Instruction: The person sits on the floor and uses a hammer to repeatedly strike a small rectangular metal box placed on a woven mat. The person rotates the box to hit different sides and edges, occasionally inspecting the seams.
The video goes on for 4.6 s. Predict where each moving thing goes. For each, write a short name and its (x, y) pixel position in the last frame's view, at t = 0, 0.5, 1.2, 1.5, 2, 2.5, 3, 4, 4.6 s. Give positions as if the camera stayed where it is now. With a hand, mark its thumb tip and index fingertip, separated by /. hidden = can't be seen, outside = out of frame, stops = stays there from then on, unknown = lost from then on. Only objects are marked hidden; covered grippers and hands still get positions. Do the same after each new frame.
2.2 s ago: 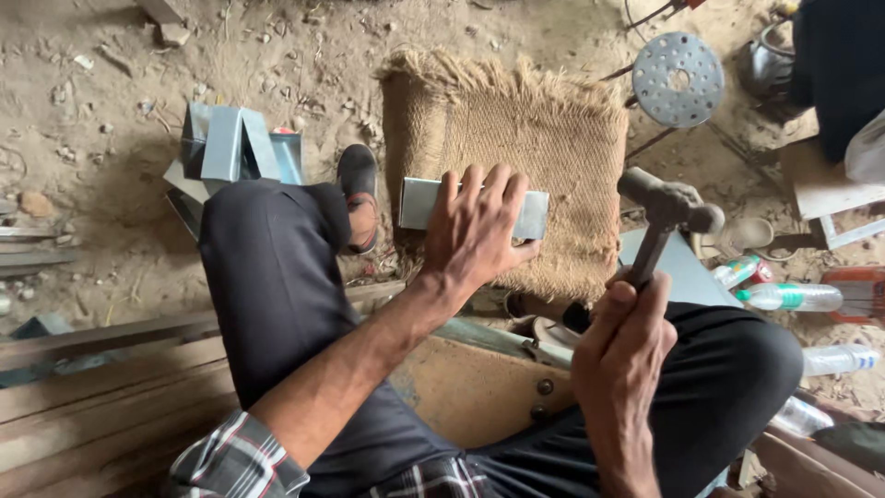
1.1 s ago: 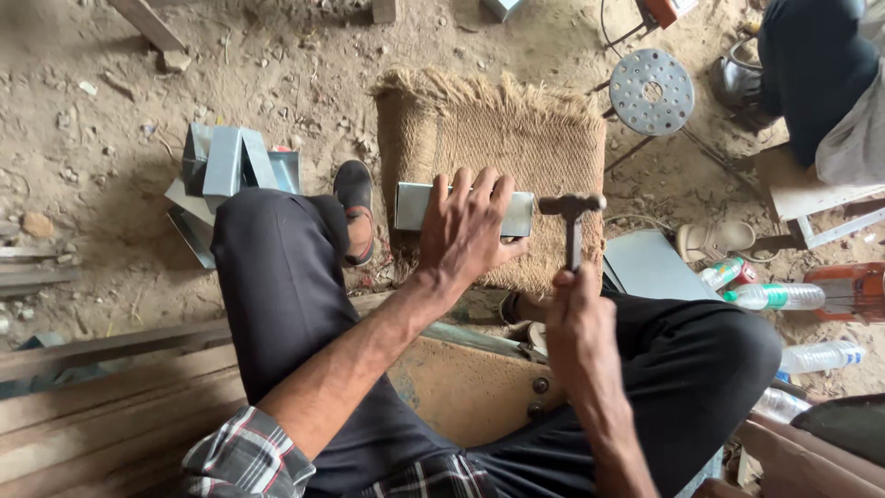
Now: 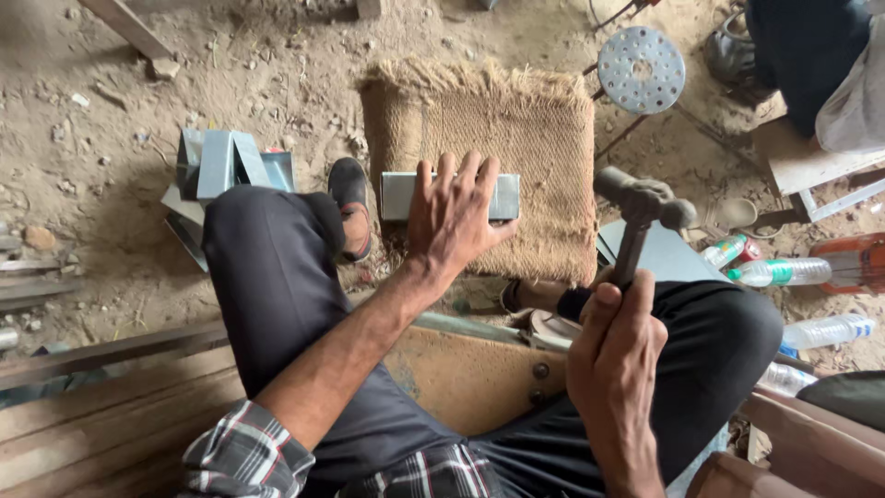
small rectangular metal box: (451, 196) (453, 197) (449, 200) (456, 199) (505, 189) (522, 202) (506, 181) (456, 194) (458, 196)
ball-peen hammer: (631, 249) (635, 261) (568, 268) (568, 294) (563, 286) (567, 287) (568, 287) (790, 281) (674, 224)
left hand: (515, 221)/(487, 158) (518, 224)/(488, 159) (513, 222)/(485, 157) (500, 226)/(482, 169) (484, 169)/(475, 157) (500, 171)/(495, 159) (491, 164)/(477, 152) (482, 176)/(481, 176) (479, 178)/(482, 176)
right hand: (604, 283)/(599, 291) (596, 292)/(598, 286) (565, 292)/(569, 275) (562, 305)/(551, 314) (556, 304)/(546, 308) (559, 303)/(548, 304) (560, 303)/(549, 316) (702, 293)/(678, 294) (656, 251)/(646, 262)

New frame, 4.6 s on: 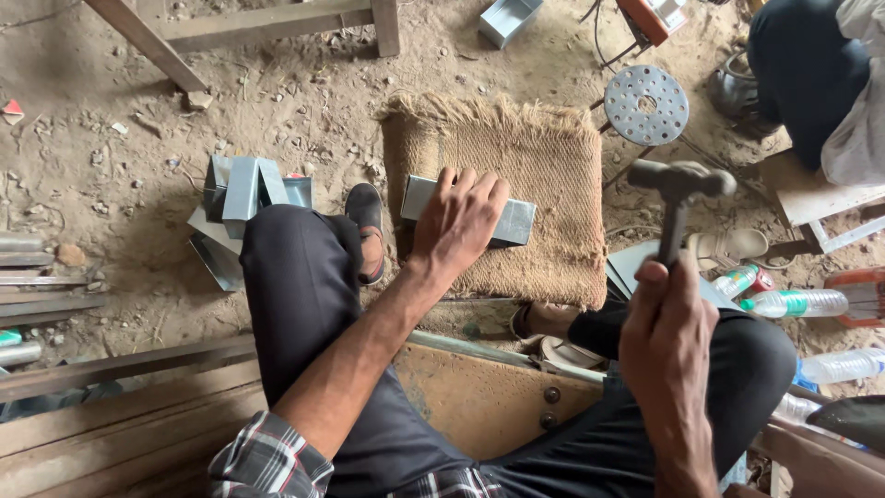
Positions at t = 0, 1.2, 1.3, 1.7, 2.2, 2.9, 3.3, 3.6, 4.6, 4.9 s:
small rectangular metal box: (467, 212) (463, 209) (465, 208) (464, 206) (460, 207) (460, 208) (461, 207) (460, 210) (456, 215) (433, 214)
ball-peen hammer: (671, 235) (567, 305) (560, 308) (554, 303) (572, 307) (571, 305) (550, 294) (558, 296) (537, 302) (518, 305)
left hand: (487, 195)/(490, 193) (483, 198)/(490, 189) (483, 199)/(493, 189) (477, 218)/(496, 183) (477, 220)/(495, 185) (474, 213)/(491, 188) (478, 220)/(494, 187) (477, 218)/(491, 191) (478, 242)/(494, 200) (459, 240)/(475, 195)
right hand: (653, 261)/(645, 272) (560, 324)/(548, 322) (549, 319)/(545, 326) (551, 313)/(532, 331) (563, 320)/(551, 319) (562, 316)/(545, 320) (552, 310)/(542, 324) (561, 316)/(542, 325) (539, 318)/(530, 318) (520, 318)/(516, 326)

